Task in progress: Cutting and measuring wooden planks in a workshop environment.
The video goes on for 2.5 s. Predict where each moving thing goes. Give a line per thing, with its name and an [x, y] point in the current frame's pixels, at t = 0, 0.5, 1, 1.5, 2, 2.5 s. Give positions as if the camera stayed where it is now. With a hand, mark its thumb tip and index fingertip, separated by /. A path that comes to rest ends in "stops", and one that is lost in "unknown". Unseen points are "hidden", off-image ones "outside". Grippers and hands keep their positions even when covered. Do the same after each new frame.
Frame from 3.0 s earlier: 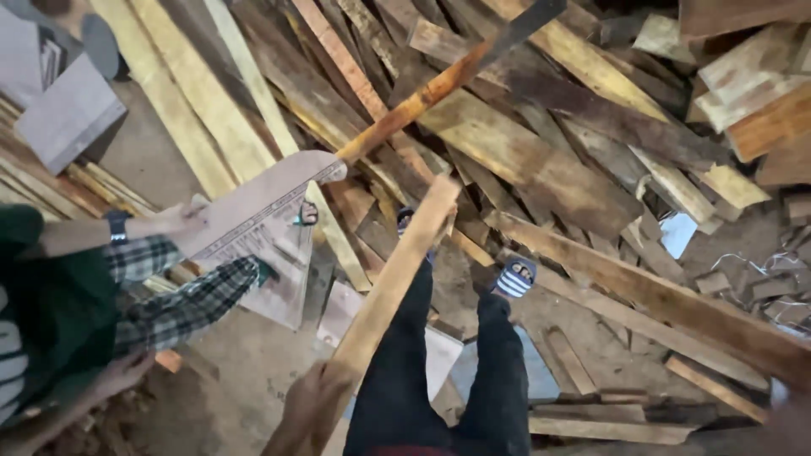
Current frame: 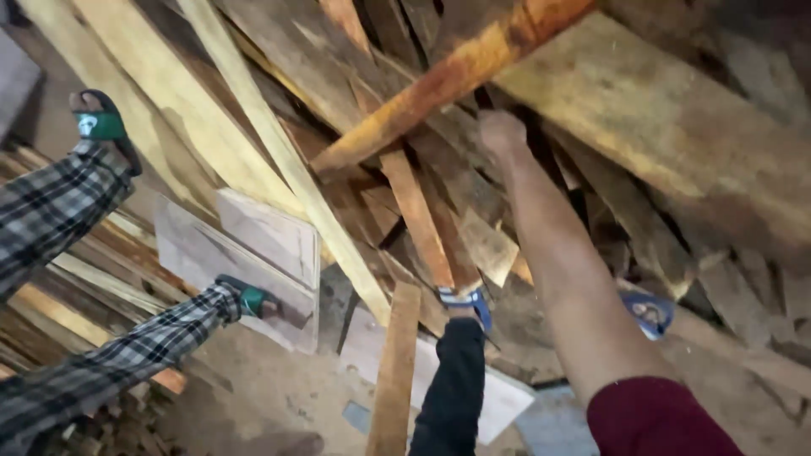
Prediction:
orange-tan wooden plank: hidden hidden [399, 438] outside outside hidden
pale plank with angled end: hidden [534, 135] outside [699, 409] outside outside
right hand: [473, 127]/[482, 118] [573, 147]/[573, 150] outside outside outside outside

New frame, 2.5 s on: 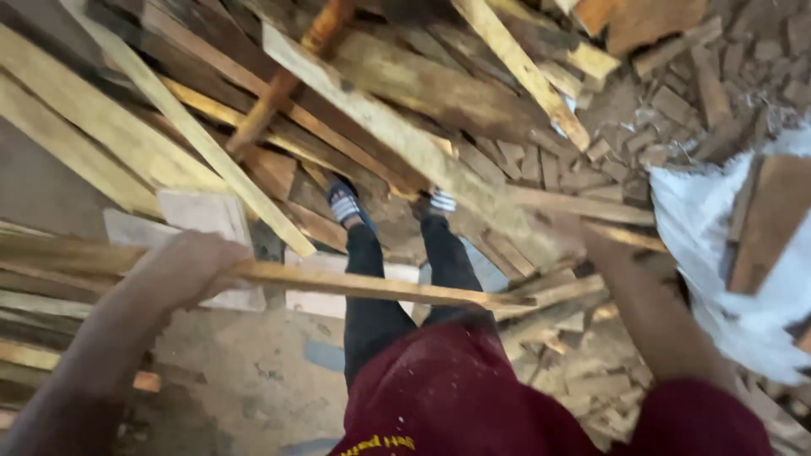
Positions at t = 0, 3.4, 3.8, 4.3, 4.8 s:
orange-tan wooden plank: [260, 271] [311, 193] [329, 195] [331, 235] [298, 281]
pale plank with angled end: [444, 171] [296, 132] [320, 137] [335, 189] [305, 286]
weathered grey-brown plank: hidden [394, 31] [531, 241] [460, 260] [450, 447]
left hand: [242, 279]/[247, 263] [324, 269]/[334, 264] [352, 220]/[371, 219] [349, 253]/[366, 246] [291, 255]/[313, 269]
right hand: [532, 217]/[527, 211] [494, 119]/[501, 113] [639, 404]/[619, 405] [457, 321]/[457, 327] outside

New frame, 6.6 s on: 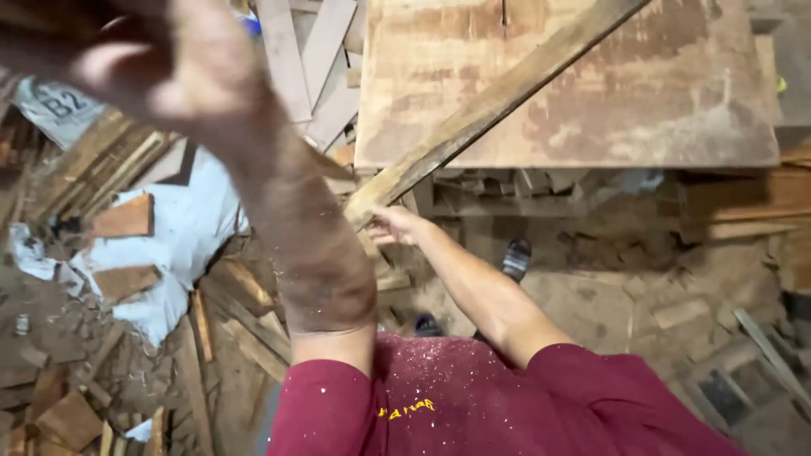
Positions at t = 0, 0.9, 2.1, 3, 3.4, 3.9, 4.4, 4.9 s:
orange-tan wooden plank: [76, 44] [423, 85] [421, 62] [476, 86] [489, 89] [494, 90] [427, 97] [349, 74]
pale plank with angled end: hidden [413, 55] [252, 36] [323, 41] [354, 43] [356, 40] [262, 50] [186, 25]
weathered grey-brown plank: [494, 101] [501, 59] [501, 59] [664, 6] [653, 52] [654, 51] [601, 63] [527, 67]
left hand: [53, 122]/[68, 29] [549, 98]/[557, 104] [426, 95]/[413, 55] [456, 126]/[436, 84] [457, 136]/[445, 91] [473, 123]/[465, 78] [411, 132]/[410, 88] [298, 80]/[305, 93]
right hand: [371, 208]/[365, 215] [570, 91]/[567, 41] [588, 67]/[586, 9] [594, 59]/[583, 23] [586, 82]/[581, 36] [572, 78]/[561, 57] [510, 101]/[504, 63] [439, 85]/[437, 43]

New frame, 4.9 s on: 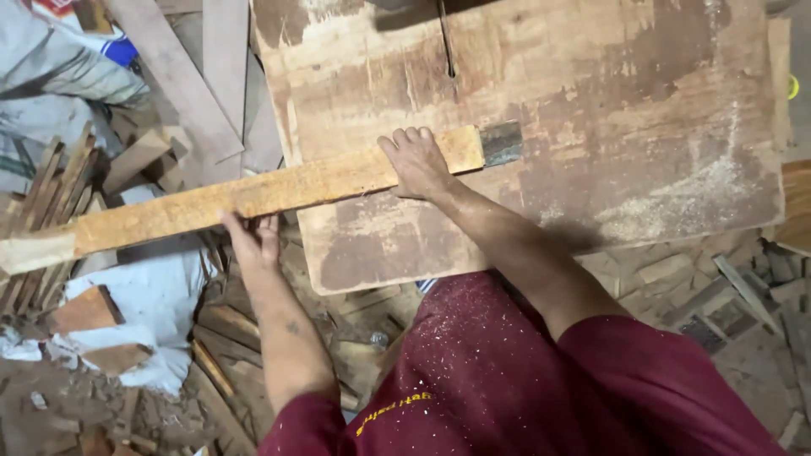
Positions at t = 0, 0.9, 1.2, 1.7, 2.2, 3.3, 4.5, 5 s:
orange-tan wooden plank: [279, 190] [272, 135] [271, 129] [272, 119] [263, 93] [408, 197] [350, 238] [393, 222]
pale plank with angled end: [38, 250] [44, 142] [39, 137] [45, 126] [36, 134] hidden hidden hidden
weathered grey-brown plank: [501, 143] [485, 66] [483, 54] [482, 38] [290, 88] hidden hidden hidden
short pale board: [779, 82] [779, 82] [779, 82] [779, 82] [779, 82] [779, 82] [801, 120] [798, 148]
left hand: [217, 206]/[230, 198] [200, 121]/[217, 115] [199, 115]/[215, 110] [196, 104]/[211, 97] [191, 85]/[205, 77] [473, 220]/[462, 170] [470, 231]/[465, 171] [525, 217]/[511, 148]
right hand: [395, 190]/[382, 140] [377, 113]/[365, 58] [378, 106]/[364, 48] [376, 93]/[359, 35] [374, 64]/[357, 10] [593, 211]/[594, 138] outside outside

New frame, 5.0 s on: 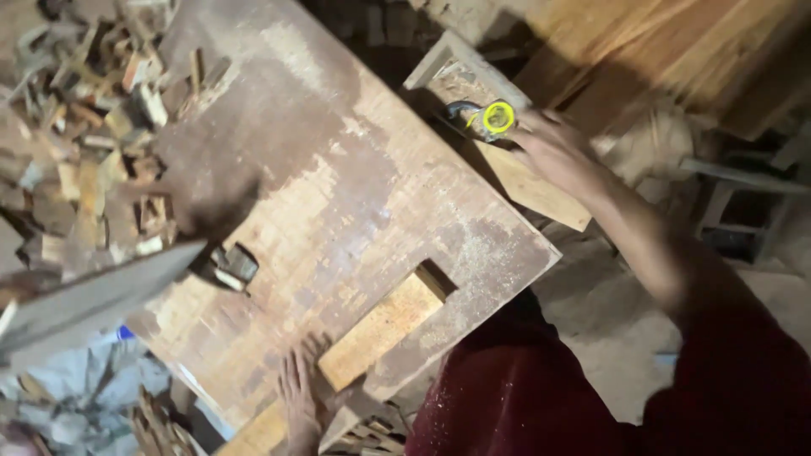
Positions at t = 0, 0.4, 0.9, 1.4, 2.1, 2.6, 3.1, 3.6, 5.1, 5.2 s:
orange-tan wooden plank: [323, 377] [328, 362] stops
yellow tape measure: [495, 119] [482, 101] [458, 343] [391, 341] [334, 353] [339, 353] [340, 345] [342, 344] [337, 348] [337, 349]
grey pen: hidden hidden hidden hidden hidden [500, 77] [417, 295] [409, 330] [401, 293] [401, 292]
left hand: [351, 386]/[295, 354] [409, 404]/[360, 366] [465, 390]/[425, 333] [392, 364]/[388, 346] [335, 363]/[322, 364] [331, 364]/[321, 367] [332, 361]/[322, 367] stops
right hand: [518, 155]/[507, 128] [487, 128]/[481, 88] [454, 346]/[448, 334] [453, 306]/[451, 315] [460, 115]/[465, 113] [483, 67]/[486, 66] [398, 305]/[391, 302] [429, 346]/[412, 324] [391, 303]/[389, 299] [392, 303]/[389, 299]

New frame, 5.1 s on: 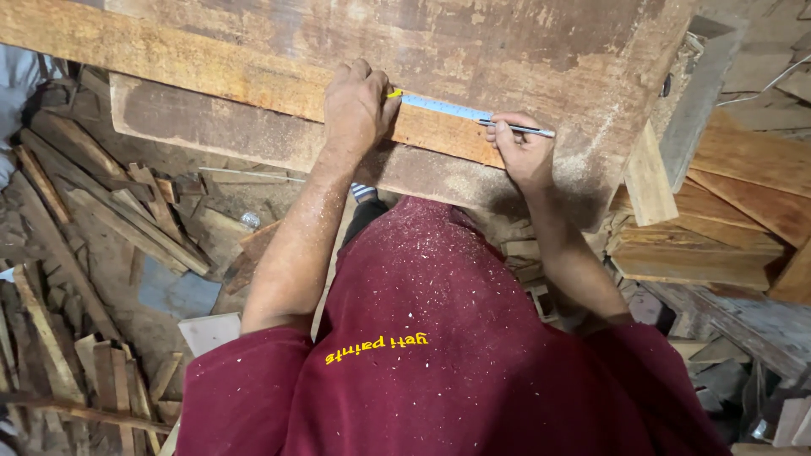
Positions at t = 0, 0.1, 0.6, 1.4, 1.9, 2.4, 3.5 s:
orange-tan wooden plank: [253, 79] [253, 79] [253, 79] [253, 79] [253, 79] [281, 87] outside
yellow tape measure: [392, 94] [391, 93] [392, 94] [400, 102] [613, 159] [677, 73] [677, 73]
grey pen: [520, 128] [519, 128] [519, 129] [599, 155] hidden hidden hidden
left hand: [399, 100]/[384, 90] [398, 100]/[385, 89] [398, 100]/[384, 90] [406, 105]/[399, 101] [605, 152]/[607, 110] [368, 137]/[378, 72] [253, 26]/outside
right hand: [499, 125]/[495, 119] [500, 125]/[495, 119] [499, 125]/[495, 120] [580, 137]/[571, 121] [623, 164]/[651, 141] [637, 135]/[650, 115] [394, 44]/outside

